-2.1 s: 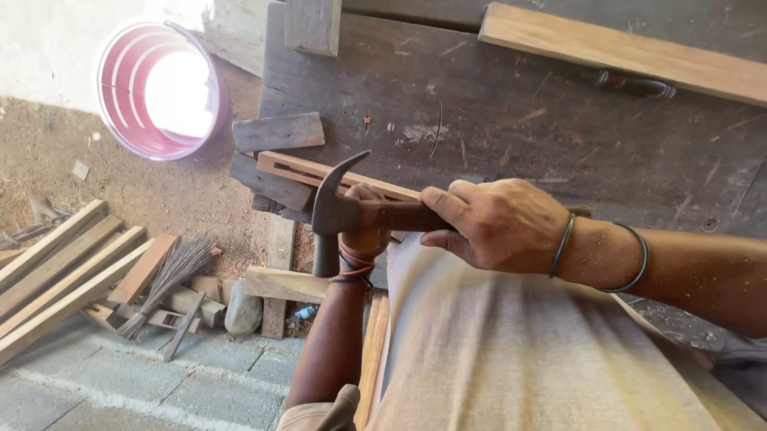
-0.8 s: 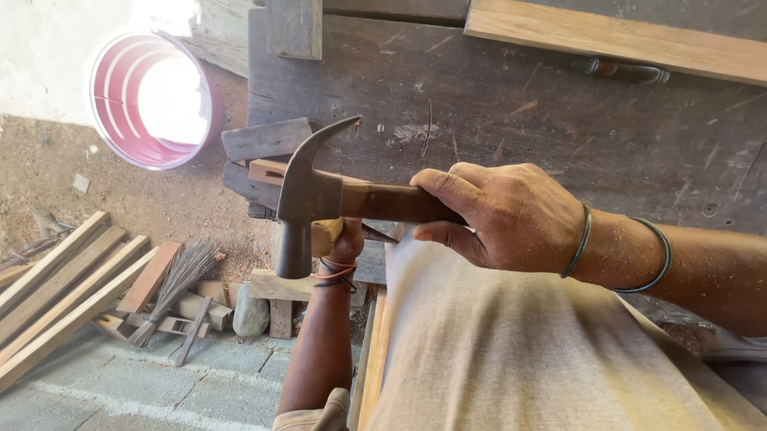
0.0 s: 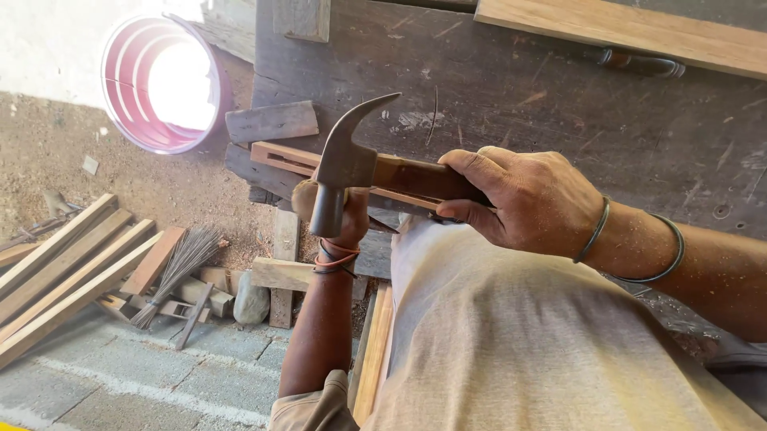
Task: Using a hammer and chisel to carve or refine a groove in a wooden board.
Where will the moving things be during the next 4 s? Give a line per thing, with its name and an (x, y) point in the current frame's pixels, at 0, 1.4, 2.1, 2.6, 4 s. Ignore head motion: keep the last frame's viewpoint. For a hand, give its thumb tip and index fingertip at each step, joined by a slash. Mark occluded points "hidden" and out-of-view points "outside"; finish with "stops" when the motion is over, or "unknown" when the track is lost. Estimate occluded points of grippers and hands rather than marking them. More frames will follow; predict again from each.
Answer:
claw hammer: (413, 178) (401, 218) (417, 192) (425, 185) (411, 205)
chisel with light wooden handle: (307, 198) (353, 202) (305, 216) (315, 201) hidden
left hand: (361, 179)/(348, 164) (383, 188)/(371, 195) (354, 187)/(344, 180) (367, 184)/(360, 171) (383, 184)/(370, 189)
right hand: (442, 216)/(444, 162) (436, 251)/(429, 192) (447, 229)/(449, 170) (454, 224)/(455, 167) (445, 244)/(440, 181)

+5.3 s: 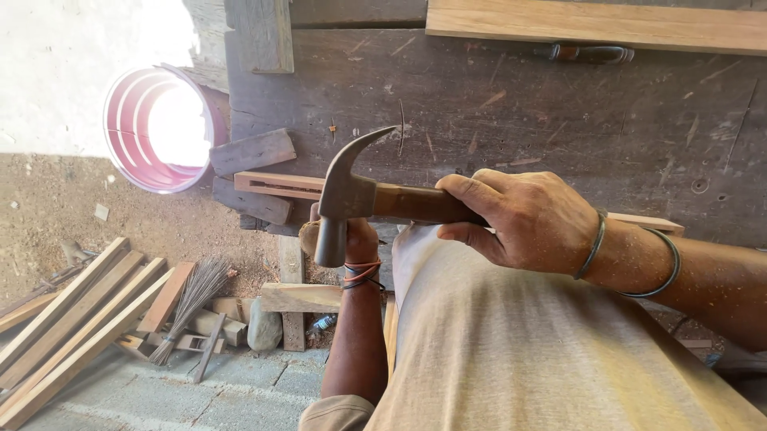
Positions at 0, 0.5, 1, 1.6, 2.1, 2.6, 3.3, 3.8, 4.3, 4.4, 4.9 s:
claw hammer: (416, 204) (431, 197) (428, 193) (396, 213) (399, 200) (426, 181) (390, 233) (384, 233) (392, 219) (393, 215) (411, 198)
chisel with light wooden handle: (312, 235) (296, 230) (307, 216) (323, 248) (293, 231) (313, 225) hidden hidden (338, 246) (299, 255) (343, 223)
left hand: (348, 202)/(339, 199) (321, 203)/(314, 212) (338, 197)/(325, 198) (348, 219)/(343, 207) (310, 207)/(309, 209) (353, 200)/(342, 204) (361, 206)/(353, 210) (361, 207)/(348, 213) (356, 225)/(355, 216) (348, 224)/(344, 214) (365, 208)/(359, 197)
right hand: (445, 238)/(442, 181) (455, 233)/(456, 182) (451, 233)/(454, 180) (428, 249)/(424, 187) (426, 234)/(426, 182) (450, 221)/(452, 174) (426, 265)/(416, 204) (420, 266)/(410, 207) (419, 252)/(416, 195) (423, 249)/(420, 195) (442, 235)/(441, 178)

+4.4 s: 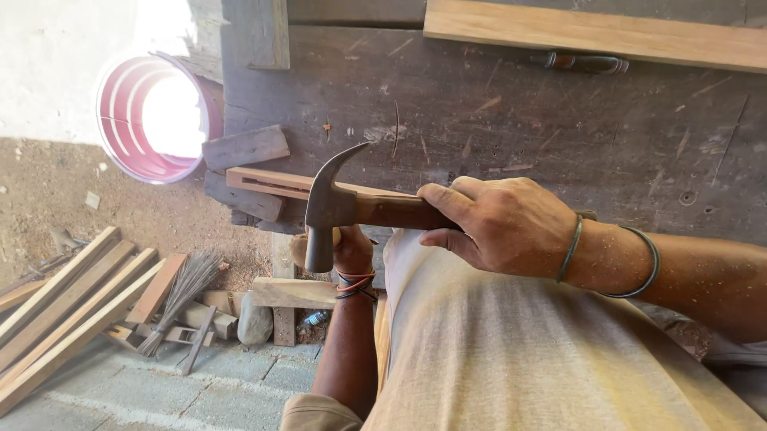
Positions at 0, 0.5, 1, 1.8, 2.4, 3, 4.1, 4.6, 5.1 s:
claw hammer: (398, 212) (417, 195) (412, 223) (417, 210) (417, 204) (410, 207) (526, 137) (522, 140) (528, 143)
chisel with light wooden handle: (302, 248) (347, 217) (323, 225) (298, 234) (345, 231) (289, 250) (340, 234) (336, 230) (347, 230)
long grooved wooden board: (389, 193) (389, 193) (389, 193) (389, 193) (389, 193) (389, 193) (389, 193) (389, 193) (453, 220)
left hand: (351, 219)/(347, 208) (369, 203)/(363, 191) (379, 212)/(370, 205) (358, 221)/(356, 214) (367, 219)/(367, 207) (345, 213)/(340, 202) (360, 210)/(350, 217) (358, 207)/(348, 215) (367, 205)/(357, 214)
right hand: (427, 246)/(426, 192) (448, 233)/(448, 176) (447, 260)/(439, 196) (447, 249)/(445, 191) (448, 244)/(445, 187) (443, 244)/(439, 181) (537, 169)/(554, 145) (526, 167)/(540, 139) (535, 244)/(528, 222)

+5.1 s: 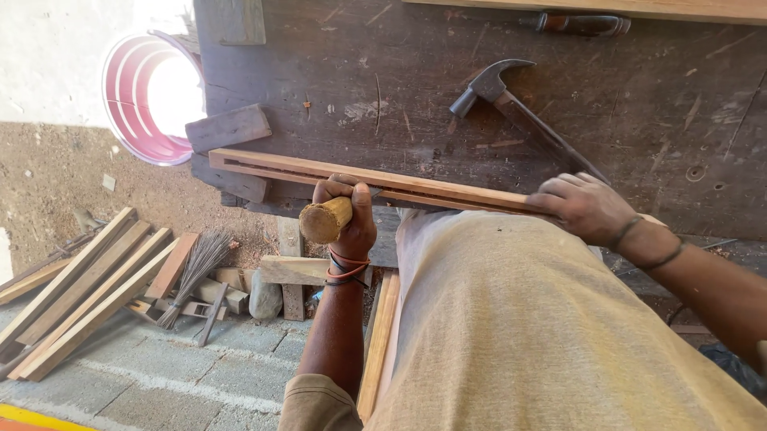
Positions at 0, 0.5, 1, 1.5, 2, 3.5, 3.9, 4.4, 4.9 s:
chisel with light wooden handle: (339, 211) (338, 209) (341, 211) (340, 223) (331, 216) (338, 220) (348, 218) (356, 219) (372, 228)
left hand: (360, 185)/(350, 194) (365, 184)/(353, 194) (364, 185)/(354, 193) (362, 194)/(352, 202) (362, 186)/(351, 196) (364, 190)/(356, 201) (378, 182)/(366, 192) (389, 185)/(377, 194) (396, 194)/(384, 205)
right hand: (536, 221)/(529, 199) (513, 221)/(501, 190) (513, 204)/(506, 187) (512, 204)/(505, 185) (508, 205)/(500, 184) (506, 201)/(500, 182) stops

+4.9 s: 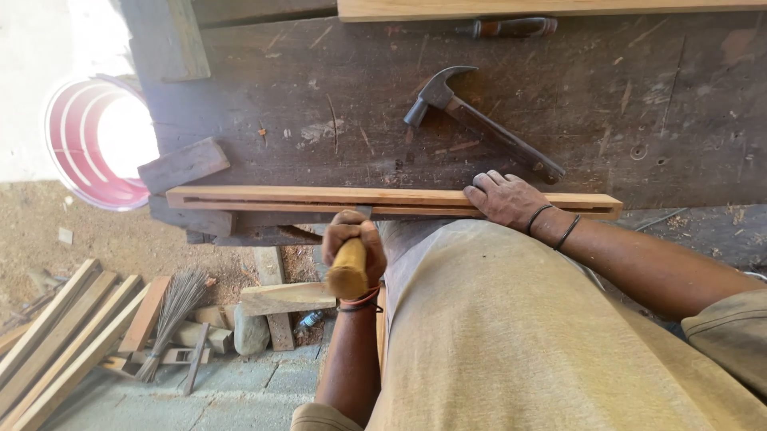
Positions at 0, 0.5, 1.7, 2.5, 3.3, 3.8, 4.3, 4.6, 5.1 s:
chisel with light wooden handle: (352, 250) (345, 266) (644, 116) stops
long grooved wooden board: (395, 201) (416, 199) (408, 222) (393, 236) (383, 231) (367, 233) (386, 213) (364, 208) (368, 215)
left hand: (365, 220)/(354, 231) (369, 237)/(355, 246) (335, 195)/(310, 226) (276, 221)/(306, 178) (333, 210)/(340, 201) (356, 201)/(300, 233) (356, 191)/(299, 217) (342, 196)/(286, 215) (318, 211)/(293, 218)
right hand: (478, 208)/(470, 191) (479, 215)/(476, 182) (604, 190)/(614, 164) (595, 210)/(573, 173) (562, 217)/(542, 174) (558, 228)/(539, 197) (581, 221)/(583, 177) (627, 178)/(635, 156) (602, 158)/(605, 144)

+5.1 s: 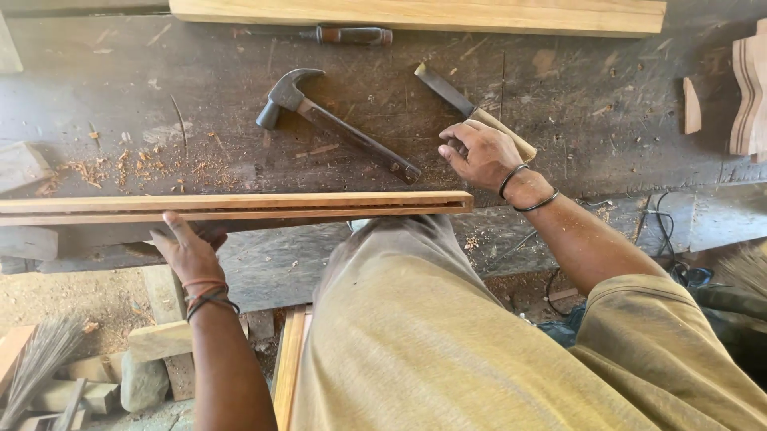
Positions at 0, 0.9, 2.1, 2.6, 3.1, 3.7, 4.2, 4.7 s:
claw hammer: (343, 129) (343, 129) (343, 129) (343, 129) (343, 129) (330, 137) (333, 114) (530, 132)
chisel with light wooden handle: (475, 113) (475, 113) (479, 115) (475, 115) (478, 117) (430, 255) (438, 323) (365, 294)
long grooved wooden board: (204, 208) (234, 229) stops
left hand: (170, 213)/(150, 224) (357, 300)/(336, 298) (405, 251)/(382, 244) (412, 254)/(389, 246) (423, 258)/(410, 257) (453, 239)/(414, 217) (475, 277)/(444, 278) (382, 289)/(364, 286)
right hand: (444, 149)/(446, 137) (496, 145)/(507, 116) (486, 149)/(504, 119) (482, 149)/(501, 121) (490, 148)/(502, 128) (391, 166)/(398, 165) (386, 139)/(380, 119) (543, 160)/(555, 147)

